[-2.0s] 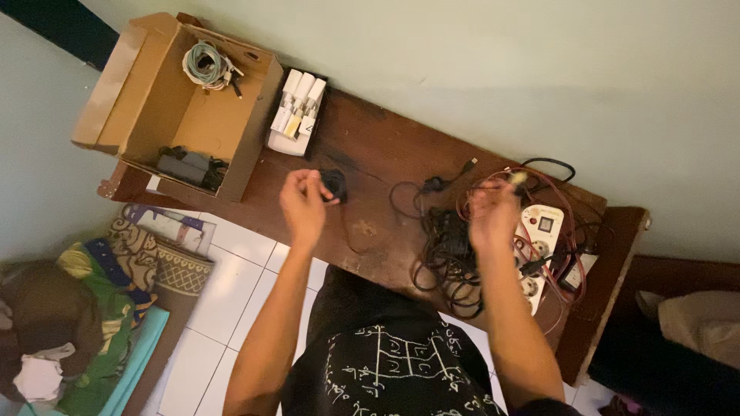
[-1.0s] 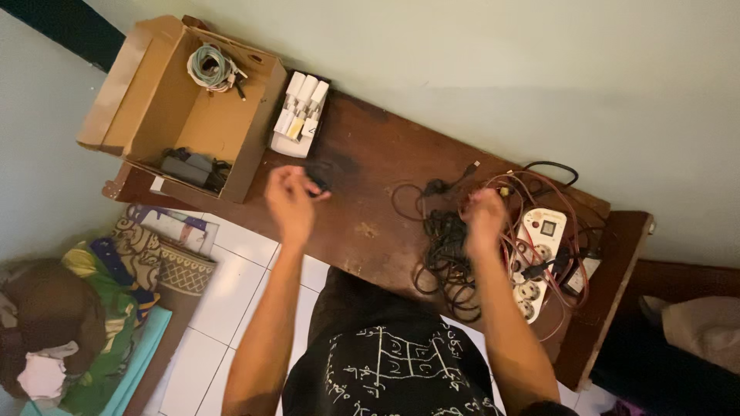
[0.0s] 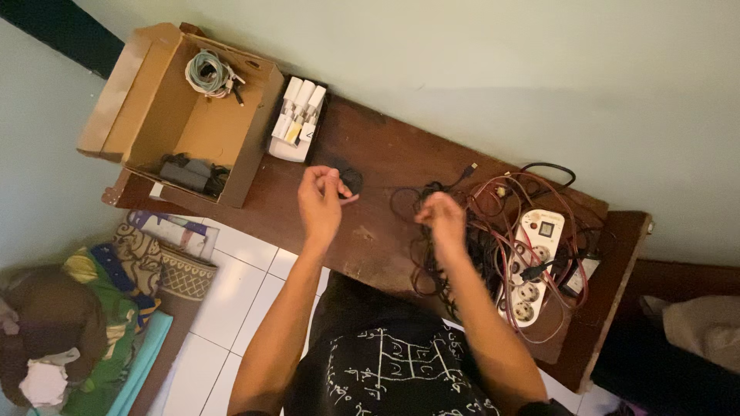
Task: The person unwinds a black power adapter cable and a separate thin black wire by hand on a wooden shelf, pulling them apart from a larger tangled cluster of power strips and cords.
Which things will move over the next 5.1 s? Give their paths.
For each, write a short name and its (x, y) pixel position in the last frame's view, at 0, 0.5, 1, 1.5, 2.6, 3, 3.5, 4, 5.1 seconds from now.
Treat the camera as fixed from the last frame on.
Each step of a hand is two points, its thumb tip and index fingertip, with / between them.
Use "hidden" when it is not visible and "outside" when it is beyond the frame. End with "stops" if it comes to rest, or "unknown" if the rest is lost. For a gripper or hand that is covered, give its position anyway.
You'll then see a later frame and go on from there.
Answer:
black power adapter with coiled thin cable: (347, 181) (370, 182) (392, 198) (367, 208) (409, 247) (382, 232) (362, 225) (346, 214) (366, 203)
left hand: (334, 172)/(337, 175) (351, 168)/(352, 171) (378, 185)/(381, 188) (364, 180)/(371, 187) (426, 231)/(423, 224) (385, 199)/(384, 215) (368, 197)/(367, 214) (339, 175)/(349, 187) (354, 191)/(362, 185)
right hand: (434, 201)/(427, 210) (455, 190)/(472, 172) (408, 196)/(401, 192) (466, 180)/(462, 183) (435, 203)/(420, 216) (440, 213)/(446, 207) (478, 191)/(485, 181) (423, 193)/(417, 185) (374, 220)/(367, 219)

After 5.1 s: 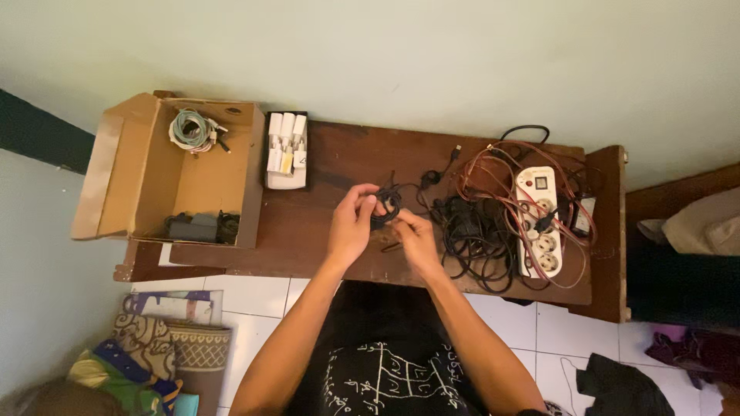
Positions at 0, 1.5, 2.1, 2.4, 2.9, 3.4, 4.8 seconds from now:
black power adapter with coiled thin cable: (385, 207) (318, 185) (372, 198) (364, 202) (354, 184) (350, 190) (335, 228)
left hand: (373, 197)/(378, 191) (296, 175)/(304, 179) (357, 182)/(365, 185) (351, 184)/(355, 186) (342, 171)/(344, 175) (339, 165)/(342, 167) (316, 209)/(328, 217)
right hand: (394, 222)/(387, 223) (556, 196)/(554, 204) (384, 204)/(391, 191) (404, 193)/(398, 199) (459, 174)/(464, 159) (425, 184)/(419, 189) (372, 223)/(370, 209)

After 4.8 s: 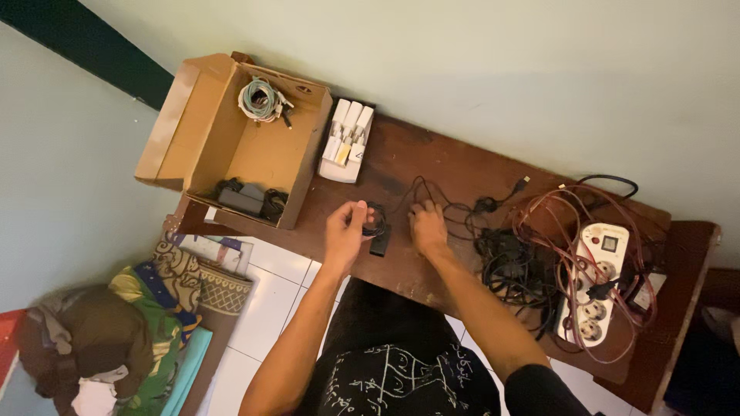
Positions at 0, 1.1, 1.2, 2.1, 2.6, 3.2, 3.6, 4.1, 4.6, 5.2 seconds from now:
black power adapter with coiled thin cable: (377, 226) (409, 220) (408, 222) (405, 218) (380, 206) (384, 209) (373, 207) (393, 207) (360, 189) (367, 195)
left hand: (364, 203)/(373, 214) (400, 206)/(400, 206) (401, 208)/(402, 208) (395, 200)/(392, 194) (371, 195)/(371, 194) (372, 199)/(372, 197) (356, 194)/(358, 192) (384, 196)/(384, 193) (346, 173)/(347, 169) (350, 177)/(352, 171)
right hand: (410, 228)/(412, 213) (406, 221)/(405, 207) (407, 221)/(404, 206) (444, 234)/(444, 220) (477, 241)/(481, 223) (418, 212)/(418, 205) (533, 230)/(537, 227) (399, 214)/(406, 200) (464, 219)/(465, 219) (490, 221)/(486, 227)

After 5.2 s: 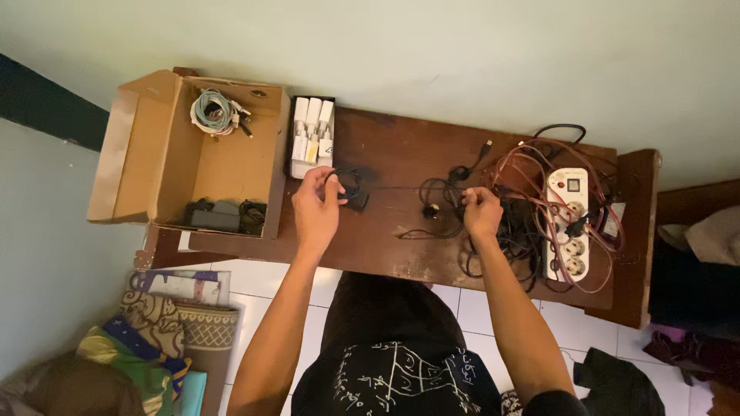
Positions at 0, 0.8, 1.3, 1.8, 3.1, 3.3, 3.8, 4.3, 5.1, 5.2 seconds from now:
black power adapter with coiled thin cable: (350, 192) (375, 209) (386, 206) (397, 204) (397, 202) (398, 200) (397, 195) (385, 188) (361, 187) (367, 185)
left hand: (334, 176)/(334, 170) (366, 213)/(366, 206) (378, 211)/(376, 205) (394, 208)/(389, 203) (398, 203)/(393, 184) (390, 201)/(385, 196) (390, 191)/(398, 197) (376, 191)/(382, 191) (357, 194)/(359, 190) (359, 195)/(361, 190)
right hand: (470, 190)/(467, 197) (427, 218)/(436, 205) (423, 206)/(417, 204) (410, 206)/(402, 205) (409, 201)/(400, 200) (407, 202)/(396, 201) (437, 195)/(444, 188) (417, 202)/(415, 195) (441, 185)/(442, 169) (402, 199)/(400, 181)

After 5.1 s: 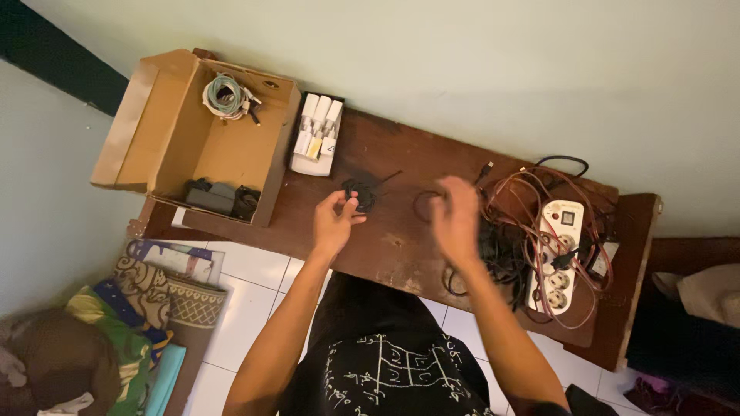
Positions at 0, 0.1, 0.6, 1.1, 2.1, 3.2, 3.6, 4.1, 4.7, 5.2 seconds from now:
black power adapter with coiled thin cable: (360, 193) (366, 191) (354, 195) (350, 184) (363, 198) (374, 206) (357, 200) (357, 197) (376, 203) (387, 221)
left hand: (355, 199)/(358, 195) (357, 201)/(359, 195) (347, 200)/(345, 198) (343, 190)/(345, 190) (346, 197)/(352, 195) (367, 208)/(370, 203) (337, 189)/(341, 188) (345, 190)/(350, 188) (376, 205)/(366, 188) (394, 215)/(389, 214)
right hand: (438, 203)/(441, 187) (396, 210)/(396, 193) (461, 202)/(461, 202) (522, 206)/(516, 209) (386, 211)/(388, 219) (376, 200)/(380, 190) (406, 232)/(418, 230) (413, 258)/(421, 256) (394, 208)/(391, 192) (400, 206)/(399, 201)

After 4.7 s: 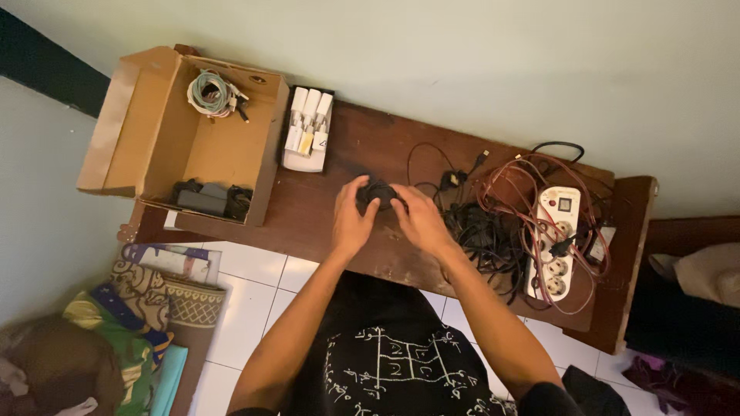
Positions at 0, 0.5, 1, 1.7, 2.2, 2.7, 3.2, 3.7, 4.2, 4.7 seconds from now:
black power adapter with coiled thin cable: (376, 196) (387, 215) (333, 183) (318, 186) (387, 199) (388, 195) (391, 201) (355, 193) (335, 196) (336, 196)
left hand: (375, 198)/(364, 181) (395, 208)/(389, 207) (331, 168)/(335, 177) (311, 158)/(317, 171) (384, 185)/(383, 188) (385, 185)/(385, 186) (388, 193)/(386, 193) (349, 171)/(351, 174) (323, 173)/(328, 180) (330, 175)/(331, 182)
right hand: (394, 201)/(391, 185) (400, 199)/(399, 194) (462, 187)/(463, 185) (456, 175)/(446, 186) (405, 192)/(392, 190) (396, 199)/(391, 185) (388, 206)/(388, 180) (437, 210)/(431, 211) (545, 206)/(543, 205) (550, 195)/(557, 195)

